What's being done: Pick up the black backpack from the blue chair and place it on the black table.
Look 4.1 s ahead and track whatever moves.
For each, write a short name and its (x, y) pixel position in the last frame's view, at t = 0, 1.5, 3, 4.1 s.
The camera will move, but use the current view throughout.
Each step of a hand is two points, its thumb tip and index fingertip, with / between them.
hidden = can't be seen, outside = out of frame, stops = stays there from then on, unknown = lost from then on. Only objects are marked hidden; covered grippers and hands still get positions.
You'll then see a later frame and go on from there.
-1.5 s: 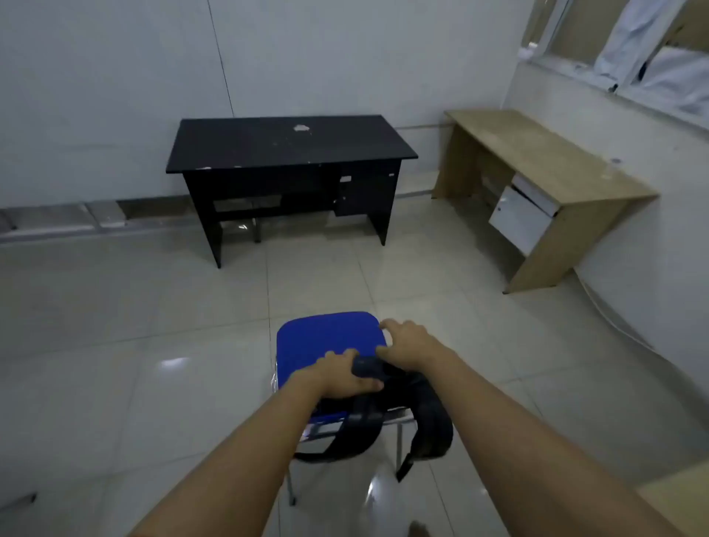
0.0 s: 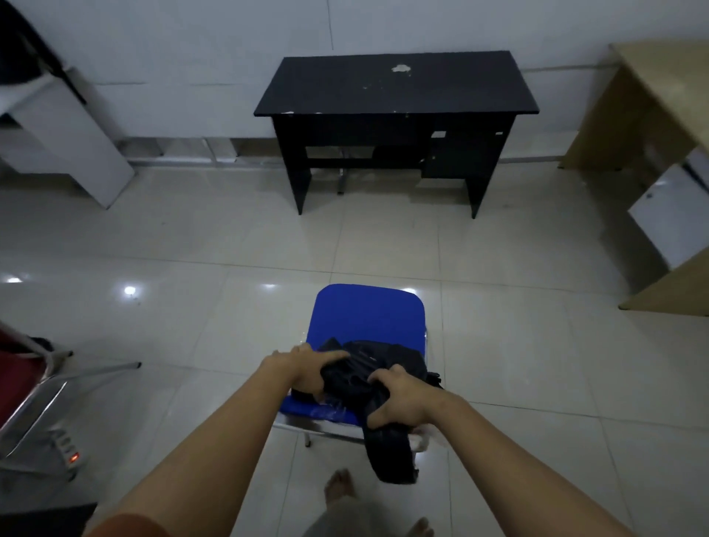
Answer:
black backpack: (371, 382) (377, 352) (578, 120) outside
left hand: (323, 401)/(345, 354) (361, 336)/(376, 333) (566, 54)/(582, 45) outside
right hand: (367, 424)/(368, 384) (418, 353)/(425, 343) (614, 45)/(613, 38) outside

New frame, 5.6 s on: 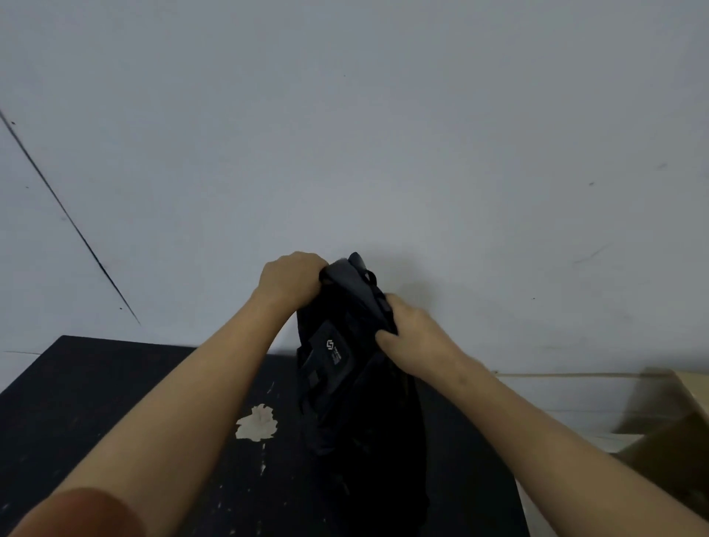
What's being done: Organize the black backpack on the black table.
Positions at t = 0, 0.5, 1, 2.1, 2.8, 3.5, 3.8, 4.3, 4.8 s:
black backpack: (360, 393) (394, 337) (402, 332) (401, 334) (395, 342) (395, 342) (395, 342) (375, 398) (371, 368)
left hand: (310, 276)/(318, 287) (339, 250)/(336, 253) (366, 285)/(367, 248) (357, 322)/(370, 288) (327, 448)/(328, 374) outside outside (330, 515)/(286, 439) (314, 397)/(276, 366)
right hand: (381, 330)/(376, 304) (425, 263)/(396, 240) (442, 281)/(440, 269) (413, 323)/(398, 297) (439, 432)/(421, 375) outside outside (403, 470)/(406, 410) (405, 373)/(418, 341)

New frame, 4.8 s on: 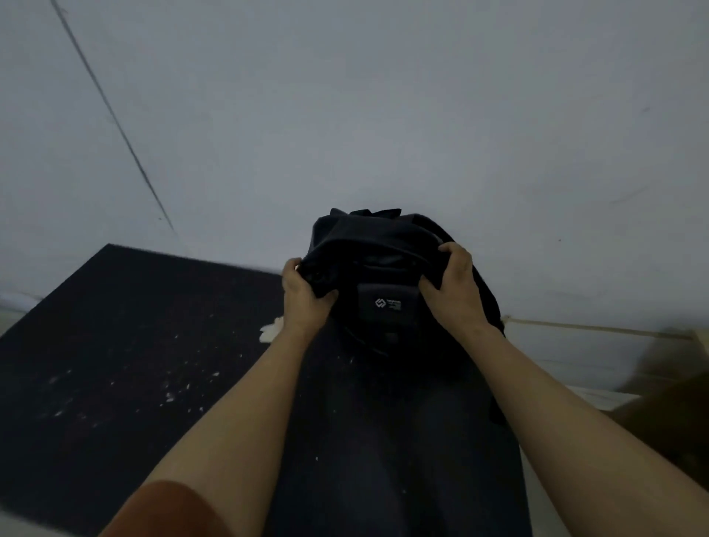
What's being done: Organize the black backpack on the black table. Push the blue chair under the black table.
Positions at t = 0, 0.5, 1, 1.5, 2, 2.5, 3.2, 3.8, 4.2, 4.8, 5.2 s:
black backpack: (390, 290) (410, 279) (412, 264) (410, 261) (408, 260) (403, 256) stops
left hand: (337, 294)/(304, 264) (366, 241)/(346, 227) (369, 205)/(365, 203) (372, 224)/(347, 205) (370, 223)/(345, 222) (361, 246)/(328, 217) (342, 399)/(313, 339) outside unknown
right hand: (422, 278)/(439, 250) (445, 245)/(459, 226) (466, 209)/(467, 208) (445, 228)/(473, 231) (438, 229)/(480, 238) (422, 256)/(464, 225) (399, 393)/(403, 337) outside unknown

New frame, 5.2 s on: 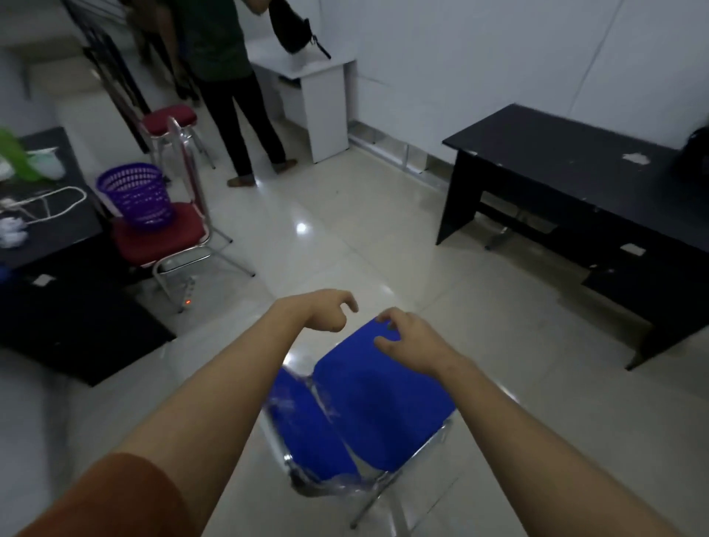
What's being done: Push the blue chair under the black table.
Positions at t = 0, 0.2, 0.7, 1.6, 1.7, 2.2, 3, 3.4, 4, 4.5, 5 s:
blue chair with metal frame: (371, 410) (371, 410) (368, 399) (402, 355) (400, 352) (383, 366) (410, 336) (445, 307) (457, 296) (479, 272) (514, 246)
left hand: (328, 322)/(353, 310) (233, 381)/(271, 361) (245, 369)/(270, 362) (331, 288)/(344, 289) (326, 293)/(338, 295) (281, 336)/(297, 333) (327, 289)/(337, 290) (392, 256)/(403, 258) (405, 249)/(415, 251) (437, 229)/(449, 228) (487, 203)/(496, 203)
right hand: (376, 339)/(378, 319) (255, 415)/(280, 380) (259, 442)/(277, 384) (345, 337)/(345, 302) (340, 342)/(343, 304) (294, 379)/(309, 362) (339, 324)/(351, 307) (433, 292)/(429, 274) (434, 277)/(436, 263) (470, 248)/(469, 237) (522, 216)/(518, 210)

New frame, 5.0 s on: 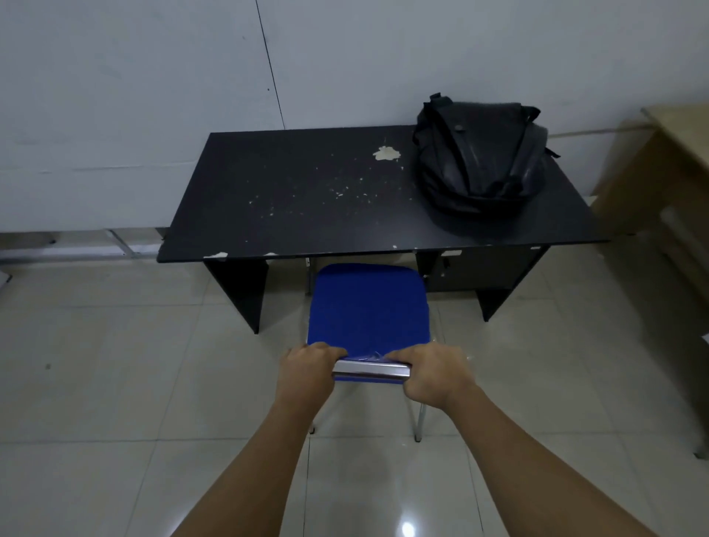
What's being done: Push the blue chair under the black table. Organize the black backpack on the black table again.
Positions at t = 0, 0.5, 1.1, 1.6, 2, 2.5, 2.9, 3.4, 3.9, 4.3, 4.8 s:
black backpack: (482, 155) (482, 155) (482, 155) (482, 155) (482, 155) (482, 155) (482, 155) (482, 155) (495, 120) (507, 66) (510, 29)
blue chair with metal frame: (369, 324) (368, 281) (369, 286) (372, 295) (365, 286) (368, 278) (373, 286) (390, 307) (390, 307) hidden hidden
left hand: (332, 368)/(342, 355) (342, 274)/(351, 264) (350, 281)/(360, 270) (330, 282)/(315, 290) (303, 263)/(303, 256) (314, 244)/(318, 237) (321, 247)/(319, 254) (438, 183)/(439, 151) (442, 183)/(452, 153) (447, 110)/(452, 99) (445, 38)/(446, 51)
right hand: (404, 375)/(384, 356) (408, 277)/(389, 262) (411, 280)/(397, 270) (417, 265)/(423, 288) (410, 269)/(410, 277) (422, 238)/(420, 245) (418, 240)/(417, 246) (486, 203)/(496, 164) (516, 190)/(503, 167) (520, 87)/(521, 68) (530, 70)/(539, 52)

